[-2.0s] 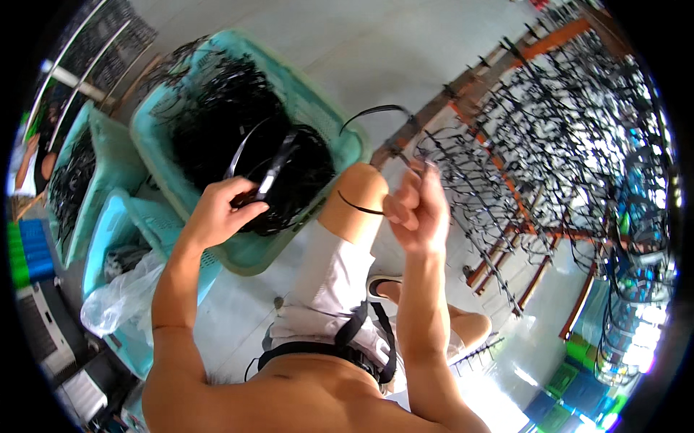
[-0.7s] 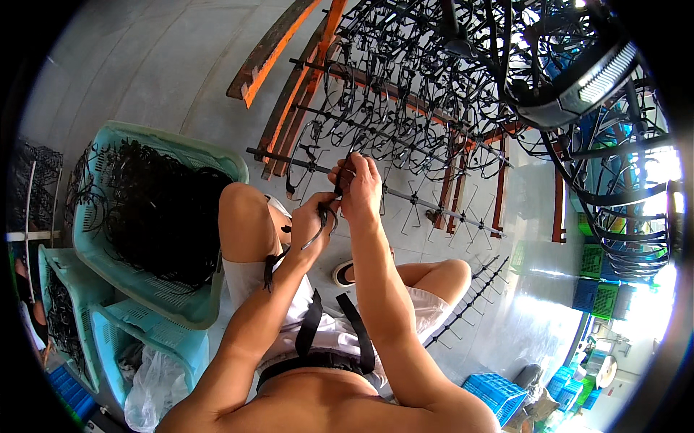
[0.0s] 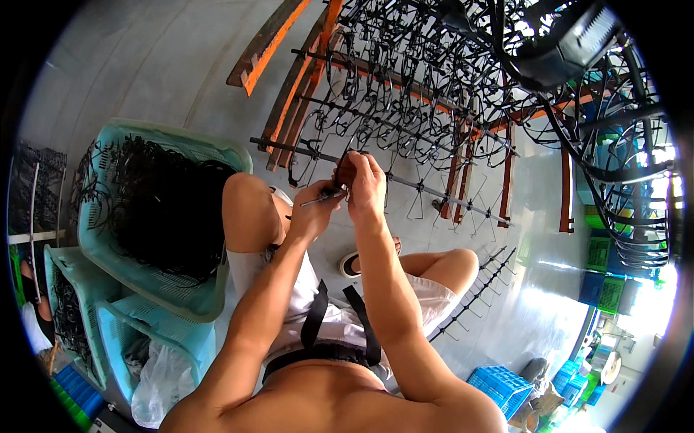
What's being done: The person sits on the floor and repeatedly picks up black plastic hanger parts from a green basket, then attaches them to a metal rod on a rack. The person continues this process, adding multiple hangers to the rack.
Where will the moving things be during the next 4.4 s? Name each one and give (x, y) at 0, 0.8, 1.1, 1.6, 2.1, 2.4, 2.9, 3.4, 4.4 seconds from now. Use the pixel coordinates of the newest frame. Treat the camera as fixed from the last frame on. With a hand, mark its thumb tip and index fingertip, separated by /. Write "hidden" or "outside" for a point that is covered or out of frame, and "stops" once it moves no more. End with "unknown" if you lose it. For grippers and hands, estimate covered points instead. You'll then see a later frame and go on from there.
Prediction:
black plastic glasses frame: (329, 195) (316, 249) (342, 266) (439, 261) (384, 168) (385, 171) (382, 178) stops
black plastic glasses frame: (325, 197) (295, 186) (311, 220) (298, 220) (350, 200) (349, 203) (352, 193) (344, 208) (415, 184)
left hand: (344, 191)/(339, 187) (287, 194)/(306, 161) (312, 208)/(331, 177) (348, 251)/(324, 198) (381, 206)/(377, 193) (379, 204)/(375, 199) (382, 201)/(373, 196) (370, 201)/(372, 201) (411, 219)/(410, 199)
right hand: (354, 154)/(348, 161) (329, 250)/(317, 240) (348, 255)/(339, 235) (441, 259)/(421, 265) (388, 148)/(383, 151) (388, 149)/(386, 152) (387, 159)/(386, 160) (400, 167)/(400, 163) (425, 163)/(420, 172)

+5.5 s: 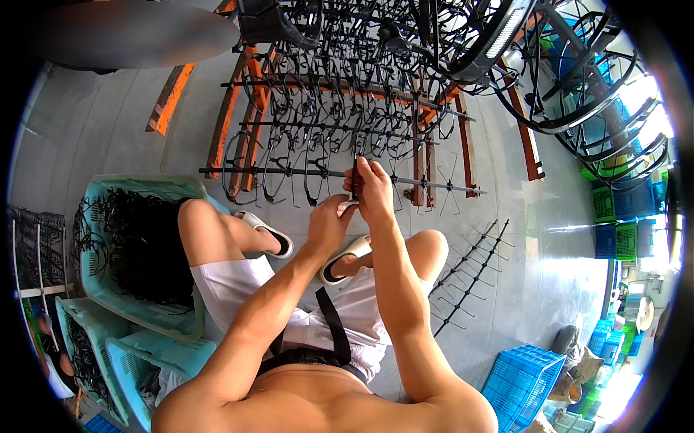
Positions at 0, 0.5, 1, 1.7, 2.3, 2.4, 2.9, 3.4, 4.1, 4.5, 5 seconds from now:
black plastic glasses frame: hidden hidden hidden (171, 267) (137, 288) (132, 283) (122, 271) (134, 225) (293, 273) (326, 276) (353, 310)
black plastic glasses frame: hidden hidden hidden hidden (143, 293) (133, 286) (108, 290) (112, 297) (207, 299) (248, 306) (291, 289)
black plastic glasses frame: hidden hidden hidden hidden (147, 300) (136, 293) (111, 301) (106, 298) (169, 265) (191, 292) (230, 266)
left hand: (354, 203)/(347, 199) (363, 202)/(360, 203) (183, 224)/(181, 221) (177, 267)/(177, 264) (132, 285)/(139, 283) (119, 287)/(127, 284) (86, 298)/(90, 290) (118, 297)/(109, 299) (206, 276)/(199, 283) (223, 305)/(227, 291) (271, 278)/(268, 259)
right hand: (361, 159)/(356, 167) (362, 161)/(358, 170) (380, 193)/(387, 180) (168, 244)/(159, 229) (136, 254)/(145, 289) (141, 236)/(140, 271) (144, 269)/(142, 267) (146, 208)/(144, 217) (293, 250)/(288, 231) (324, 266)/(310, 249) (361, 329)/(351, 315)

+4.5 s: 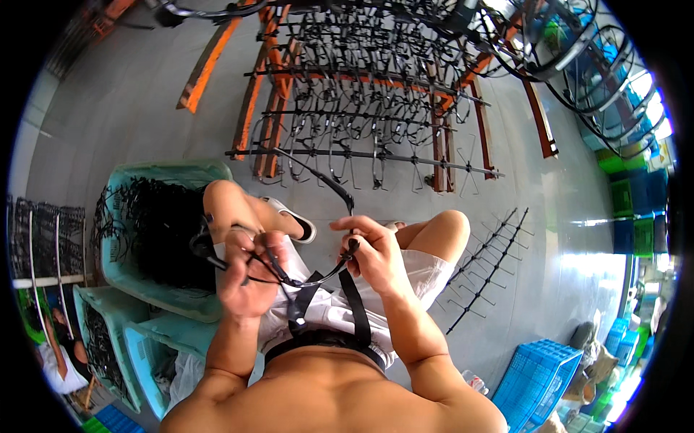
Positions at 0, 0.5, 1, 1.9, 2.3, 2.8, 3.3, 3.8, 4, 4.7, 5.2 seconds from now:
black plastic glasses frame: (349, 244) (372, 276) (411, 164) (405, 159) (405, 166) (411, 171) (417, 157) stops
black plastic glasses frame: (271, 271) (317, 253) (349, 185) (349, 167) (355, 163) (357, 160) (352, 186) (453, 215) (521, 180) (441, 161) (441, 155)
black plastic glasses frame: (215, 255) (255, 230) (331, 228) (338, 200) (340, 195) (341, 188) (332, 231) (371, 280) (393, 231) (391, 195) (390, 193)
left hand: (246, 268)/(251, 255) (295, 243)/(293, 223) (371, 203)/(365, 185) (379, 186)/(368, 186) (377, 178)/(365, 176) (378, 172)/(367, 173) (379, 206)/(370, 203) (409, 264)/(412, 244) (409, 215)/(407, 196) (418, 187)/(405, 192) (416, 186)/(404, 189)
right hand: (348, 238)/(333, 221) (383, 300)/(373, 285) (414, 147)/(408, 142) (404, 143)/(401, 139) (405, 150)/(402, 152) (412, 154)/(409, 157) (401, 166)/(400, 163) (465, 218)/(446, 216) (517, 184)/(507, 177) (434, 141)/(428, 141) (436, 138)/(430, 137)

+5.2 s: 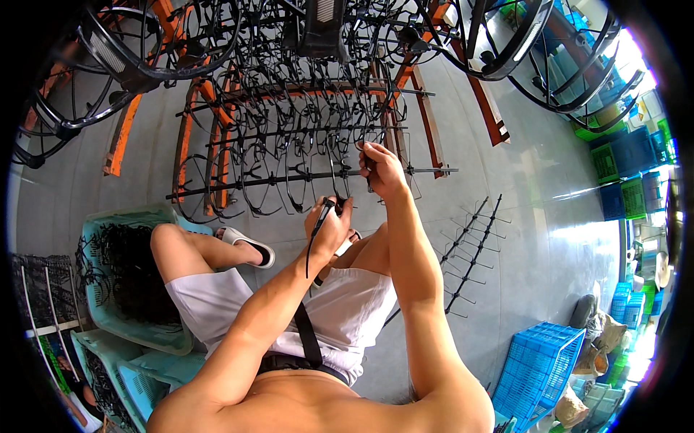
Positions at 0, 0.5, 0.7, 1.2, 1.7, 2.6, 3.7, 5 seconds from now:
black plastic glasses frame: (368, 165) (371, 179) (373, 185) (372, 175) (372, 175) (372, 175) (372, 175) hidden
black plastic glasses frame: (324, 213) (324, 210) (322, 206) (313, 221) (339, 295) (397, 174) (401, 181) hidden
left hand: (350, 201)/(340, 206) (349, 197)/(339, 199) (349, 194)/(340, 198) (347, 213)/(339, 206) (364, 282)/(372, 252) (383, 204)/(370, 207) (380, 190)/(371, 192) (171, 282)/(167, 279)
right hand: (367, 145)/(361, 145) (371, 157)/(365, 160) (373, 162)/(366, 167) (376, 156)/(383, 151) (364, 249)/(345, 243) (397, 153)/(392, 155) (405, 160)/(401, 169) (410, 202)/(415, 208)

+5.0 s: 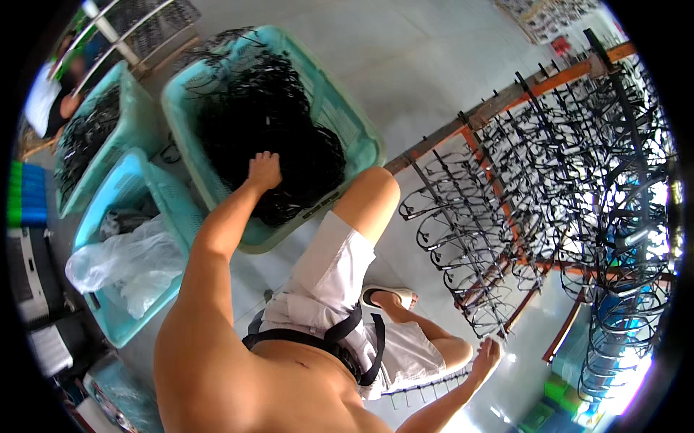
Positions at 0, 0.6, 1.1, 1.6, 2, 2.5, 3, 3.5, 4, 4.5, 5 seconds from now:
black plastic glasses frame: hidden hidden hidden (248, 124) (309, 167) (409, 286) (491, 218) (453, 213) stops
black plastic glasses frame: hidden hidden hidden hidden hidden hidden (293, 199) (312, 174) (409, 202) (414, 188) (415, 190)
black plastic glasses frame: hidden hidden hidden hidden hidden hidden (287, 201) (298, 204) (393, 194) (397, 181) (398, 183)
left hand: (276, 168)/(275, 161) (244, 185)/(256, 162) (241, 174)/(245, 167) (234, 151)/(235, 155) (299, 194)/(298, 195) (350, 210)/(358, 207) (291, 206)/(302, 193) (297, 195)/(314, 177) (410, 233)/(411, 230) (415, 226)/(413, 224) (415, 226)/(415, 224)
right hand: (489, 341)/(484, 343) (490, 242)/(491, 231) (465, 262)/(477, 246) (465, 263)/(481, 246) (433, 260)/(454, 236) (434, 286)/(413, 285) (497, 231)/(493, 217) (462, 212)/(452, 208) (463, 210)/(453, 205) stops

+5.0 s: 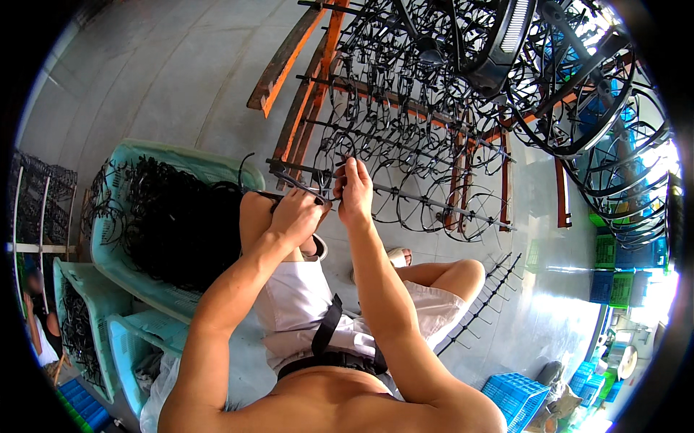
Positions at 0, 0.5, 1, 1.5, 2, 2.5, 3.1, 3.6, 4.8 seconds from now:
black plastic glasses frame: (339, 181) (339, 183) (342, 195) (341, 189) (341, 189) hidden hidden hidden hidden
black plastic glasses frame: (298, 182) (295, 181) (282, 166) (284, 159) (358, 250) (401, 189) (384, 186) (384, 198) (398, 189)
black plastic glasses frame: (280, 189) (278, 191) (265, 174) (251, 161) (271, 213) (354, 196) (351, 189) (353, 184) (333, 192)
left hand: (323, 210)/(323, 209) (323, 207)/(326, 204) (329, 197)/(328, 191) (314, 197)/(325, 182) (287, 216)/(284, 178) (366, 221)/(369, 211) (364, 217)/(366, 212) (368, 212)/(366, 209) (313, 220)/(315, 188)
right hand: (351, 159)/(342, 163) (351, 163)/(342, 167) (342, 205)/(344, 186) (350, 210)/(355, 190) (379, 238)/(366, 237) (406, 179)/(399, 181) (391, 166)/(383, 169) (387, 198)/(381, 191) (359, 212)/(355, 180)

